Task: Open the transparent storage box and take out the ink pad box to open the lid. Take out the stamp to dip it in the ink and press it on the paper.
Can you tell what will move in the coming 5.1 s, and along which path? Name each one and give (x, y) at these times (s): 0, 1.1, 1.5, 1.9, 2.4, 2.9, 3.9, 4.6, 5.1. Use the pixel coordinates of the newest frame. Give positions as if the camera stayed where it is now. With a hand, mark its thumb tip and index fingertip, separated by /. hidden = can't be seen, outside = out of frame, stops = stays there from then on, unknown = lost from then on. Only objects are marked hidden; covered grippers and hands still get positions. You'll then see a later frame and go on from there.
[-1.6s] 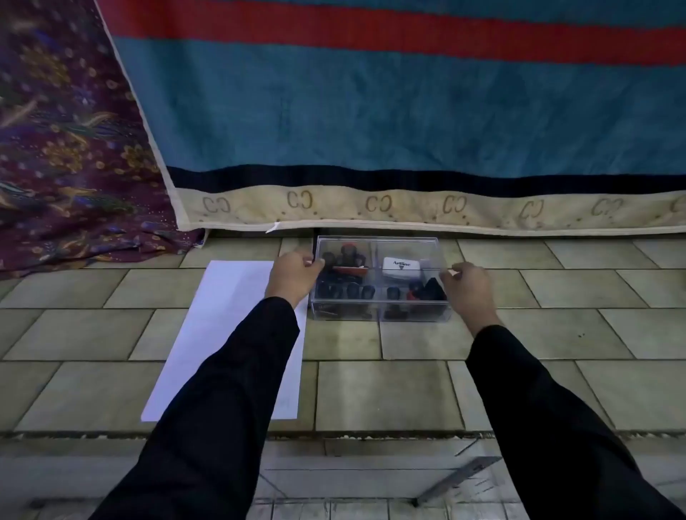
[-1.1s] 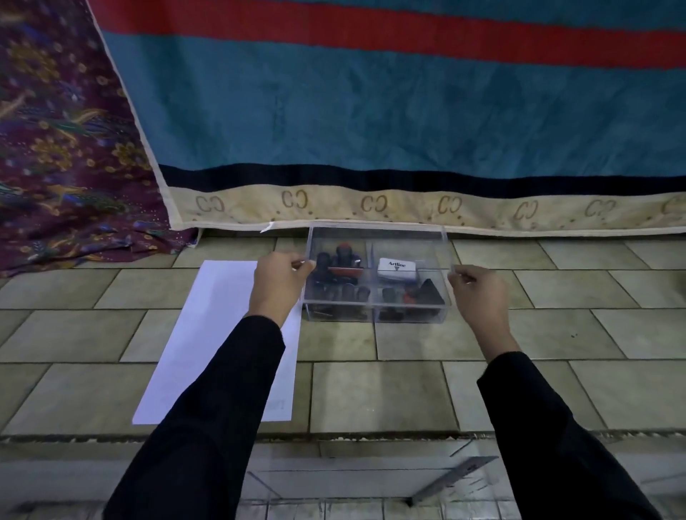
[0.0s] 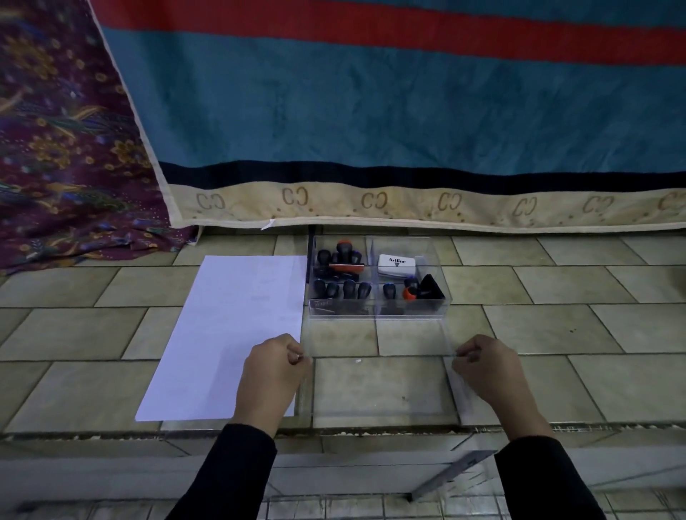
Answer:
ink pad with white hinged lid: (397, 265) (394, 253) (346, 329) (337, 345) (338, 346) (335, 346) stops
large red-topped stamp: (421, 291) (421, 291) (421, 291) (421, 291) (421, 291) (421, 291) (421, 291) (419, 279) (417, 271)
left hand: (304, 355)/(302, 355) (326, 348)/(323, 328) (328, 349)/(312, 310) (336, 360)/(327, 317) (335, 362)/(323, 322) (335, 362)/(319, 320) (330, 364)/(307, 315) (330, 377)/(311, 320) (327, 376)/(311, 321)
right hand: (455, 358)/(457, 354) (400, 253)/(405, 246) (350, 319)/(345, 312) (341, 333)/(340, 321) (340, 357)/(335, 326) (339, 341)/(338, 330) (349, 300)/(347, 295) (409, 286)/(411, 286) (410, 270)/(413, 262)

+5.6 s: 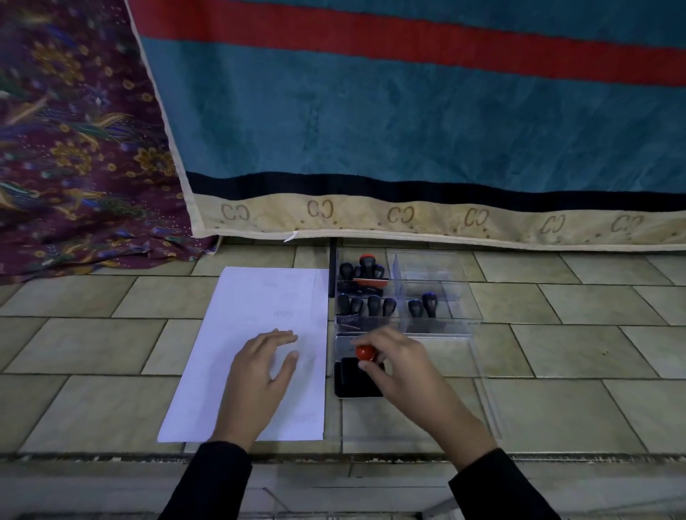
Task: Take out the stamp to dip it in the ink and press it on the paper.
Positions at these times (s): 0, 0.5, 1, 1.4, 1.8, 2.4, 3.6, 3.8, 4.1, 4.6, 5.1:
large red-topped stamp: (366, 360) (361, 372) (362, 369) (361, 367) (269, 373) (180, 415) (361, 369) (361, 369) (362, 373) (272, 369) (190, 386)
left hand: (296, 353)/(300, 338) (352, 397)/(336, 356) (312, 363)/(305, 335) (204, 362)/(205, 338) (184, 349)/(189, 333) (198, 355)/(201, 336) (195, 351)/(201, 337) (196, 352)/(200, 337) (196, 351)/(201, 336) (194, 350)/(202, 335) (189, 352)/(203, 335)
right hand: (359, 361)/(351, 342) (353, 374)/(346, 355) (353, 371)/(347, 349) (351, 368)/(348, 347) (260, 372)/(264, 347) (176, 410)/(183, 397) (356, 375)/(352, 354) (355, 375)/(353, 354) (354, 376)/(350, 355) (259, 366)/(265, 341) (182, 381)/(193, 359)

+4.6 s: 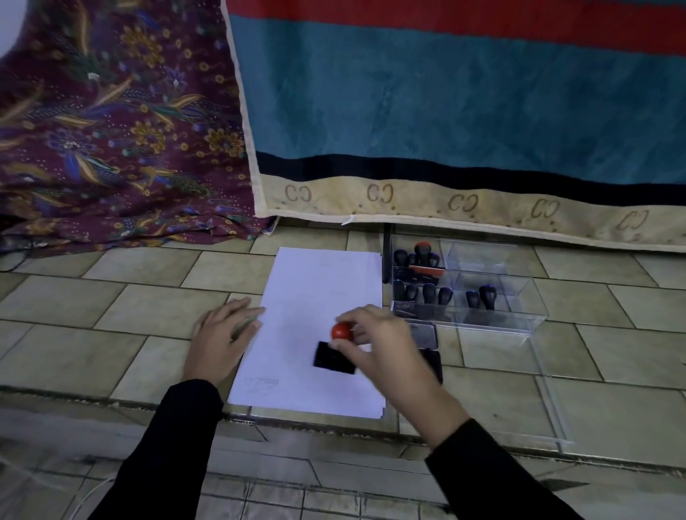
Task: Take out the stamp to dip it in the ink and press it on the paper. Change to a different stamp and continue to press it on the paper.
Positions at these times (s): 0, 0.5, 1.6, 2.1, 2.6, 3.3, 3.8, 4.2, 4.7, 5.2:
large red-topped stamp: (339, 345) (257, 355) (255, 354) (474, 237) (486, 258) (476, 271) stops
purple-topped stamp: (488, 296) (488, 296) (488, 296) (488, 296) (488, 296) (488, 296) (493, 288) (475, 291) (421, 349) (419, 352)
right hand: (326, 341)/(331, 318) (252, 349)/(261, 330) (254, 348)/(254, 335) (473, 232)/(485, 215) (487, 247)/(490, 242) (503, 282)/(501, 286) (487, 288)/(496, 282) (467, 285)/(475, 274) (408, 353)/(414, 337) (413, 358)/(409, 335)

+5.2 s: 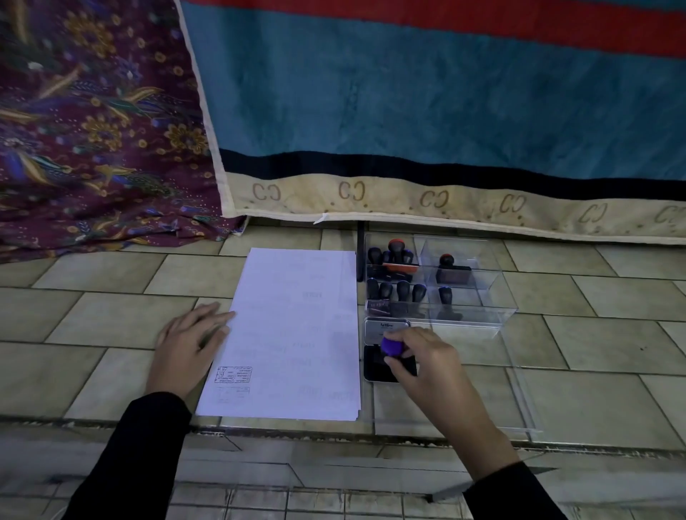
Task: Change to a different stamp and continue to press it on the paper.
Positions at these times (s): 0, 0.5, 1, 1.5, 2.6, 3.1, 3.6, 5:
purple-topped stamp: (392, 352) (234, 345) (247, 324) (395, 345) (359, 328) (233, 335) (222, 345) (466, 253)
left hand: (225, 329)/(235, 314) (222, 329)/(232, 315) (226, 326)/(232, 313) (251, 314)/(247, 294) (270, 311)/(272, 296) (218, 333)/(230, 319) (217, 335)/(233, 313) (228, 324)/(231, 316)
right hand: (386, 358)/(382, 335) (234, 345)/(231, 324) (249, 324)/(246, 295) (386, 350)/(389, 329) (348, 332)/(352, 317) (234, 333)/(236, 319) (237, 339)/(228, 335) (469, 250)/(470, 243)

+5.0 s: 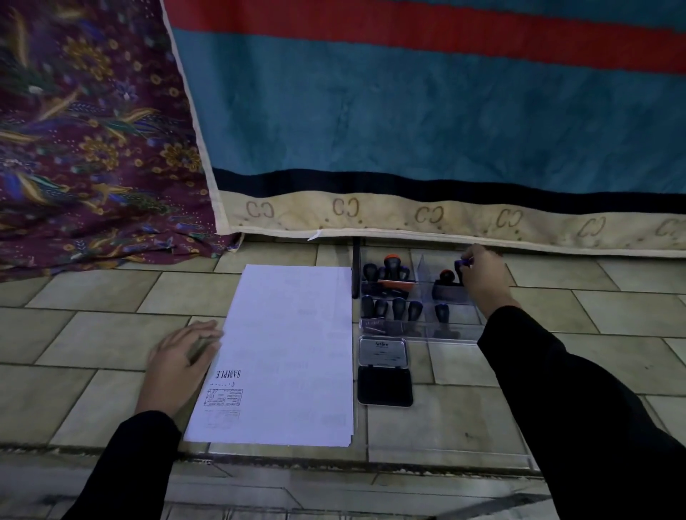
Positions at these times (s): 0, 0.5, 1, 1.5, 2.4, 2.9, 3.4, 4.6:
blue-topped stamp: (442, 314) (442, 314) (446, 306) (389, 363) (365, 352) (223, 346) (248, 327) (381, 380)
left hand: (220, 343)/(223, 336) (216, 346)/(224, 336) (217, 341)/(221, 330) (298, 354)/(296, 335) (323, 350)/(318, 326) (211, 341)/(217, 330) (213, 335)/(220, 326) (375, 404)/(365, 361)
right hand: (465, 266)/(467, 258) (461, 274)/(461, 276) (441, 298)/(444, 291) (379, 370)/(382, 354) (365, 360)/(363, 337) (231, 340)/(228, 336) (248, 325)/(247, 307) (381, 383)/(378, 371)

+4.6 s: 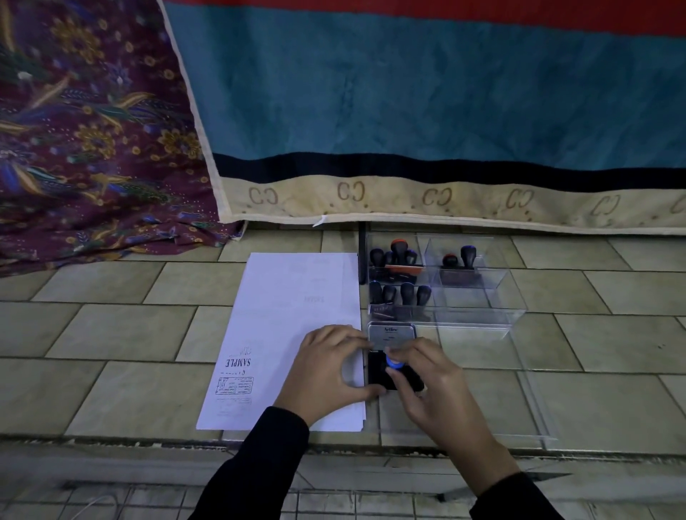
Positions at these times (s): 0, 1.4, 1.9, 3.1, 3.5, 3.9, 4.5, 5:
blue-topped stamp: (393, 366) (231, 328) (228, 332) (480, 246) (475, 241) (479, 253) stops
blue-topped stamp: (407, 294) (407, 294) (407, 294) (407, 294) (407, 294) (407, 294) (406, 306) (402, 361)
left hand: (386, 390)/(375, 347) (220, 323)/(230, 315) (222, 329)/(229, 315) (224, 313)/(231, 307) (245, 303)/(247, 288) (386, 380)/(370, 325) (392, 391)/(379, 341) (392, 393)/(377, 340)
right hand: (393, 368)/(389, 357) (238, 321)/(241, 317) (240, 325)/(238, 322) (483, 240)/(479, 236) (468, 243)/(465, 234) (411, 280)/(413, 278) (404, 312)/(401, 296) (395, 365)/(394, 345)

